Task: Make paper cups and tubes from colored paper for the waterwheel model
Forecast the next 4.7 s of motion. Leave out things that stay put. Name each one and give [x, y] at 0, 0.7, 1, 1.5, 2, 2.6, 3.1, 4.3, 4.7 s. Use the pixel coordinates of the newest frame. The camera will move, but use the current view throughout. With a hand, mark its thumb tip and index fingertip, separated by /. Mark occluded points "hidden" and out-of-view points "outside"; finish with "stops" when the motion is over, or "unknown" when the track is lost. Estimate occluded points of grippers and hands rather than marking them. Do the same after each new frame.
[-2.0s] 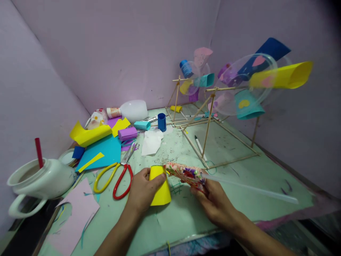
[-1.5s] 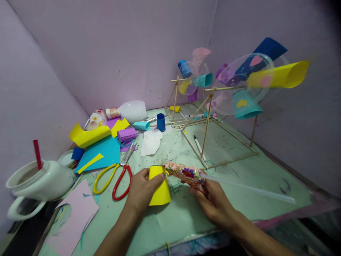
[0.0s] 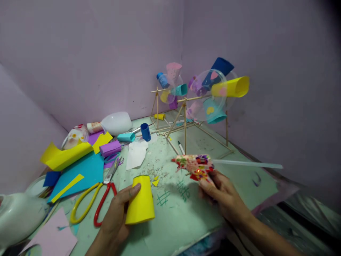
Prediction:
yellow paper cup: [141, 201] [146, 202] [148, 198] [167, 194] [164, 196] [164, 195] [164, 196] [146, 186] [141, 186]
patterned hot glue gun: [196, 167] [193, 140] stops
left hand: [142, 187]/[143, 187] [144, 185]/[147, 185] [145, 184]/[153, 182] [126, 179]/[137, 196] [125, 180]/[134, 193] [123, 180]/[133, 191] [118, 181]/[125, 182] [116, 179]/[125, 164] [152, 196]/[148, 175]
right hand: [199, 179]/[197, 180] [204, 148]/[208, 138] [152, 235]/[149, 190] [168, 194]/[157, 182] [163, 195]/[162, 190] [163, 194]/[162, 190] [163, 195]/[160, 190] [153, 186]/[145, 165] [141, 216]/[144, 162]

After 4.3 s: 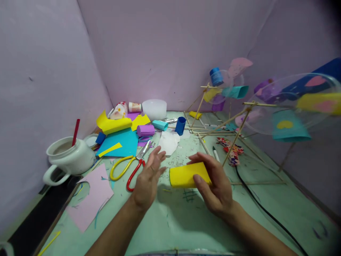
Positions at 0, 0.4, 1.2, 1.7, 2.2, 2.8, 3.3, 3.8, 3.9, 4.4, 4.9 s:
yellow paper cup: [190, 176] [184, 173] [152, 150] [152, 150] [182, 194] [179, 189] [179, 189] [175, 183] [174, 176] [166, 145] [168, 149]
dark blue paper cup: [181, 126] [181, 126] [181, 126] [183, 119] [204, 190] [198, 190] [198, 190] [203, 184] [203, 172] [183, 132] [171, 127]
left hand: [163, 158]/[165, 148] [190, 187]/[187, 166] [164, 157]/[155, 149] [164, 159]/[155, 148] [186, 208]/[177, 186] [194, 205]/[179, 188] [194, 208]/[180, 187] [191, 201]/[174, 182] [189, 193]/[173, 176] [171, 150]/[169, 150] [173, 157]/[172, 155]
right hand: [195, 178]/[196, 156] [185, 201]/[197, 152] [185, 131]/[190, 123] [177, 119]/[184, 111] [196, 203]/[201, 172] [198, 211]/[200, 175] [198, 210]/[200, 178] [199, 200]/[201, 181] [201, 180]/[199, 171] [189, 129]/[181, 131] [182, 140]/[180, 137]

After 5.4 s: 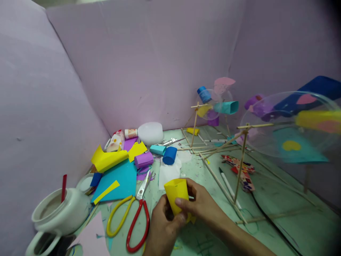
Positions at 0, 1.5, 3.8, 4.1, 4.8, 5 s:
yellow paper cup: [177, 196] [193, 176] hidden [191, 172] stops
dark blue paper cup: [170, 156] [170, 156] [182, 173] [172, 175] [175, 176] [175, 176]
scissors with red and yellow handles: [133, 212] [128, 207] [118, 207] stops
left hand: [188, 210]/[183, 196] [144, 199]/[146, 191] [190, 182]/[180, 167] [179, 182]/[168, 166] [181, 187]/[172, 170] [181, 187]/[173, 171]
right hand: [176, 202]/[173, 186] [188, 176]/[188, 170] unknown

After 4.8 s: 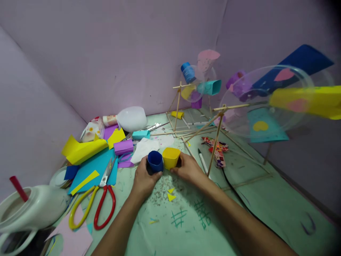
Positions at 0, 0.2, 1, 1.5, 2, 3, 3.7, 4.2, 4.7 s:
yellow paper cup: [171, 158] [171, 159] [171, 159] [171, 158] [172, 155] [153, 178] [171, 149] [162, 139] [162, 139]
dark blue paper cup: [155, 162] [155, 162] [155, 163] [155, 163] [151, 161] [142, 156] [140, 157] [150, 157] [157, 163]
right hand: [172, 170]/[171, 159] [172, 170]/[171, 159] [172, 171]/[170, 159] [170, 171]/[171, 155] [173, 153]/[175, 143] [153, 183]/[156, 177] [168, 149]/[177, 132] [164, 147]/[170, 125] [177, 159]/[177, 143]

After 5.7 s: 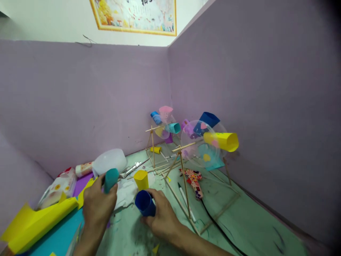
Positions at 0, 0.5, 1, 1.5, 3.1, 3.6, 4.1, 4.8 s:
dark blue paper cup: [145, 203] [157, 196] [156, 198] [155, 199] [154, 200] [153, 198] stops
teal paper cup: [111, 180] [137, 208] stops
purple paper cup: [99, 200] [99, 200] [99, 200] [101, 198] [125, 222] [124, 215] stops
left hand: [115, 183]/[110, 175] [140, 218]/[134, 205] unknown
right hand: [146, 220]/[143, 195] [151, 210]/[154, 189] [153, 212]/[155, 188] [157, 216]/[160, 184] [155, 220]/[156, 189] [151, 208]/[152, 192] [156, 216]/[155, 187] [158, 209]/[163, 181]

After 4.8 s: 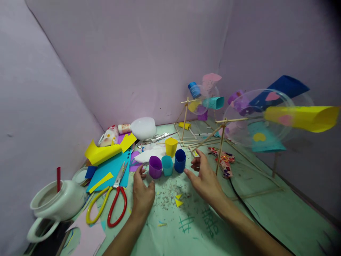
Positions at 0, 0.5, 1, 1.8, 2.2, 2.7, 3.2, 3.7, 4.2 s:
large curled yellow paper sheet: [103, 154] [103, 154] [103, 154] [103, 154] [102, 151] [101, 150] [89, 148] [93, 148] [94, 148]
small notched yellow paper scrap: [127, 142] [127, 142] [127, 142] [127, 142] [127, 142] [127, 142] [127, 142] [127, 142] [122, 146]
left hand: [152, 179]/[143, 166] [150, 180]/[141, 169] [148, 186]/[142, 170] [149, 182]/[141, 171] [111, 160]/[111, 150] [111, 154]/[105, 151] [97, 151]/[94, 156] [107, 148]/[100, 144] [133, 151]/[125, 146]
right hand: [186, 169]/[194, 149] [184, 171]/[192, 154] [179, 176]/[189, 158] [183, 175]/[190, 161] stops

